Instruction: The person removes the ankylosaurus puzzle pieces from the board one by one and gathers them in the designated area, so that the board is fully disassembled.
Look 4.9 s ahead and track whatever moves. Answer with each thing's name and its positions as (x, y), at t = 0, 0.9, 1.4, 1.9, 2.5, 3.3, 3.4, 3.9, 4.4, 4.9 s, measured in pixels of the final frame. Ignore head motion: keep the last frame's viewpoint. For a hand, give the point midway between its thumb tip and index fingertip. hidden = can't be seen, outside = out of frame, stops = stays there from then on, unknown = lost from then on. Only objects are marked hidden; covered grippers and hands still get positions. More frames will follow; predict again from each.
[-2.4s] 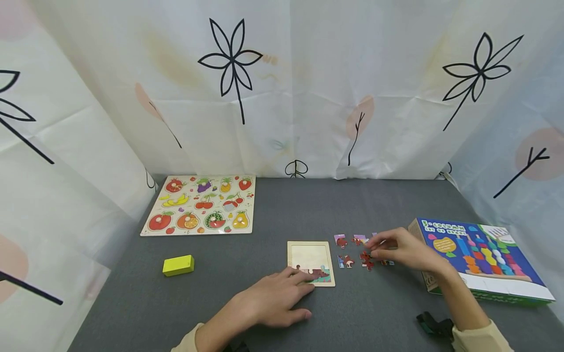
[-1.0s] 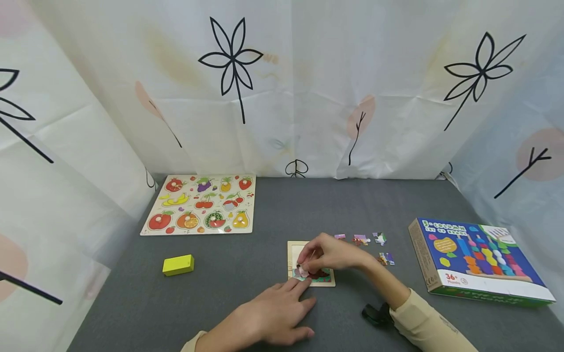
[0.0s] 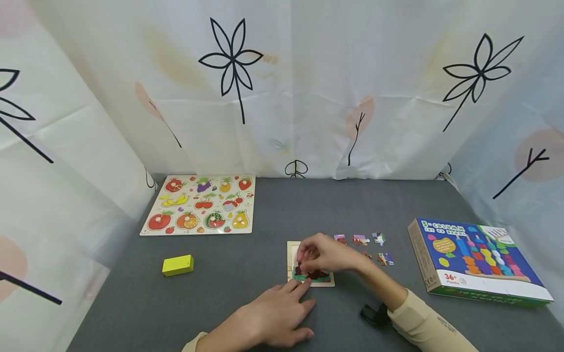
teal and red-brown corner puzzle piece: (300, 273) (342, 277) (347, 283) stops
red-brown and green edge puzzle piece: (314, 277) (314, 277) (314, 277) (314, 277) (314, 277) (313, 276) (312, 276) (313, 276) (318, 272) (343, 274)
right hand: (300, 269) (343, 271) (347, 277) (348, 276) (330, 274) (310, 276) (309, 276) (309, 275) (315, 270) (342, 270)

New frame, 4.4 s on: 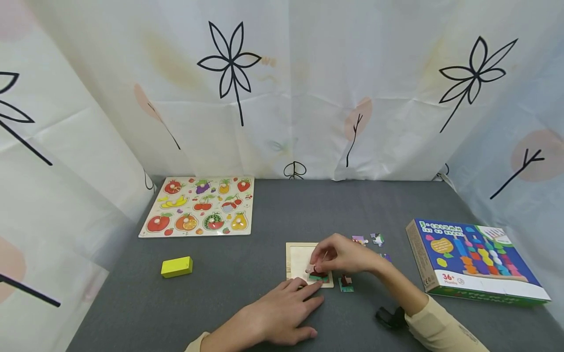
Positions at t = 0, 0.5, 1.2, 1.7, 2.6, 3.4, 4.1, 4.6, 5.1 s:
red-brown and green edge puzzle piece: (316, 273) (342, 275) (369, 283) stops
light blue and red corner puzzle piece: (324, 279) (324, 279) (324, 279) (324, 279) (324, 279) (322, 277) (323, 276) (337, 274) (370, 275)
right hand: (314, 270) (340, 271) (366, 280) (370, 279) (347, 272) (324, 272) (323, 272) (338, 269) (370, 270)

